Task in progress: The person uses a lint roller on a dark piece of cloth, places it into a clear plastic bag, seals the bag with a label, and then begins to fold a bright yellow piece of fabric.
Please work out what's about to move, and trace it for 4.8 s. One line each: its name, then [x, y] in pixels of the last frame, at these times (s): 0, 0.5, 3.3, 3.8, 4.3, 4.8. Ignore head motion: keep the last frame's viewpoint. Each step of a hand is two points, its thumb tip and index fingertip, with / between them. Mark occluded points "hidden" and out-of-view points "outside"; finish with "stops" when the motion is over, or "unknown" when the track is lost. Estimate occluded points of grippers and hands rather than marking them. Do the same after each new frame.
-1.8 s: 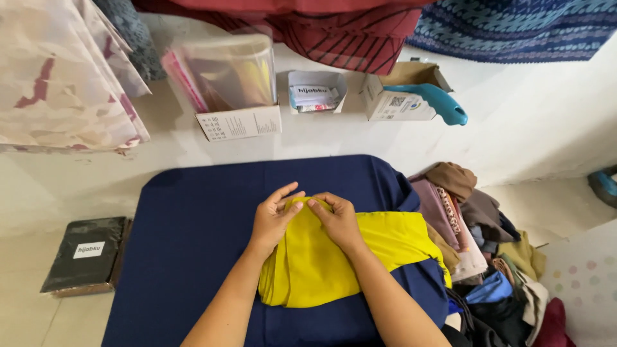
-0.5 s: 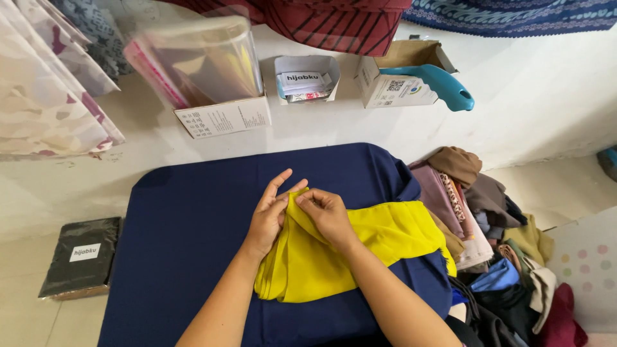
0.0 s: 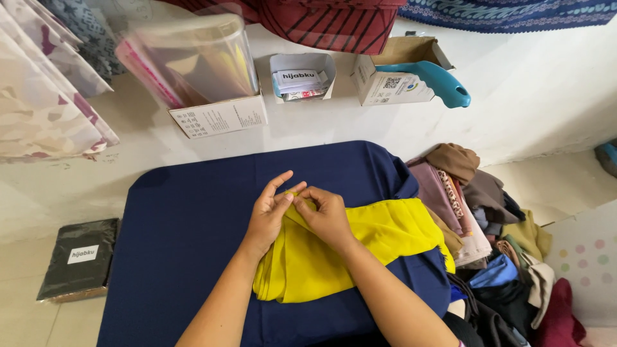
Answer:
bright yellow fabric: [330, 254] [336, 249] [247, 234] [254, 256] [226, 253] [309, 317]
left hand: [291, 196]/[290, 172] [273, 187]/[276, 170] unknown
right hand: [295, 201]/[295, 204] [307, 219]/[322, 223] [513, 193]/[523, 195] [423, 185]/[449, 181] [468, 218]/[492, 220] [335, 245]/[369, 250]

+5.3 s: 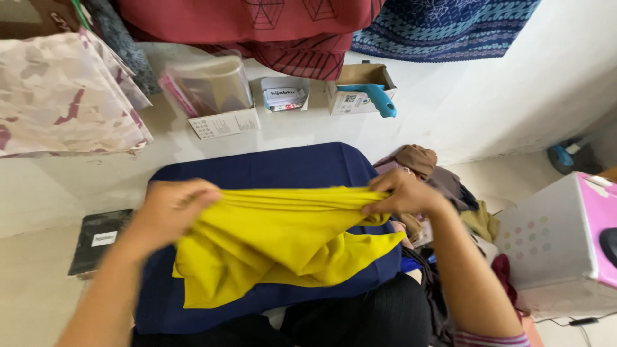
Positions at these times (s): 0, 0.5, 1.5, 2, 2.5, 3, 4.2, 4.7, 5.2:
bright yellow fabric: [284, 236] [259, 235] [240, 254] [238, 256] [238, 258] [239, 257] hidden [286, 228] [235, 311]
left hand: [217, 194]/[222, 201] [160, 215]/[166, 222] [163, 290]/[170, 295] [164, 294]/[170, 299] [161, 297]/[168, 303] [159, 296]/[166, 301] unknown
right hand: [363, 215]/[384, 210] [359, 186]/[355, 172] [319, 219]/[320, 222] [319, 192]/[318, 197] [314, 197]/[310, 192] [311, 198]/[307, 194] unknown

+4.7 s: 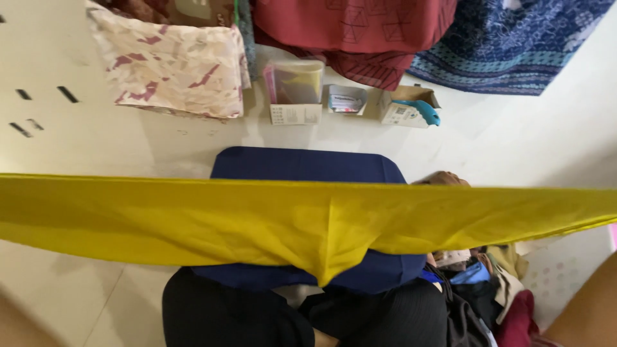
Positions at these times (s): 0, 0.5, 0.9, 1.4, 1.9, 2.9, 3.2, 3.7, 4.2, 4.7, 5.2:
bright yellow fabric: [323, 222] [296, 246] [314, 227] [317, 228] [314, 230] [322, 211] [331, 209] [354, 157] [375, 128] [318, 193] [323, 207]
right hand: [598, 115]/outside [379, 86]/[376, 84] [316, 121]/[312, 121] [327, 130]/[325, 136] [316, 139]/[308, 137] [369, 70]/[367, 73] [390, 63]/[388, 63] [537, 32]/[537, 33] outside [474, 170]/[474, 170] [449, 202]/[447, 200]

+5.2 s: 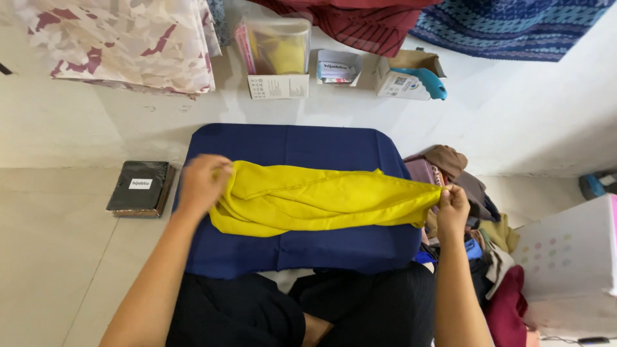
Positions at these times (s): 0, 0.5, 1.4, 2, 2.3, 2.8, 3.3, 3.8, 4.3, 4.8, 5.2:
bright yellow fabric: [313, 200] [315, 198] [315, 196] [310, 169] [320, 93] [318, 102] [314, 128] [312, 139] [333, 145] [355, 71] [313, 185]
left hand: [228, 169]/[228, 166] [238, 189]/[242, 186] [238, 183]/[248, 185] [156, 110]/[151, 108] unknown
right hand: [447, 190]/[445, 188] [443, 192]/[442, 191] [443, 191]/[442, 190] [496, 125]/[493, 129] outside outside outside outside outside outside [602, 65]/outside

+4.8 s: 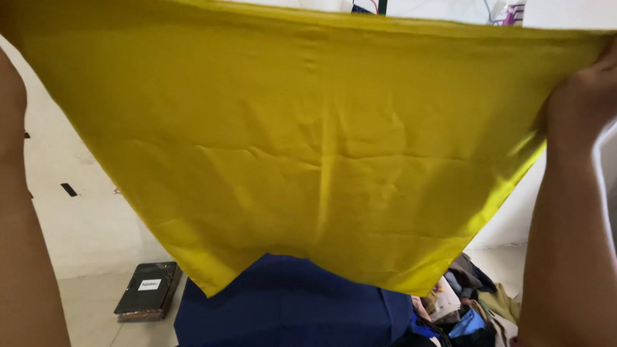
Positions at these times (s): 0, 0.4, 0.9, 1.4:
bright yellow fabric: [313, 154] [303, 233] [296, 276] [298, 278]
left hand: [8, 16]/outside [140, 112]/[150, 110] [199, 205]/[199, 209] [219, 226]/[218, 226]
right hand: outside/[594, 39] [463, 143]/[463, 130] [398, 206]/[398, 202] [374, 217]/[374, 218]

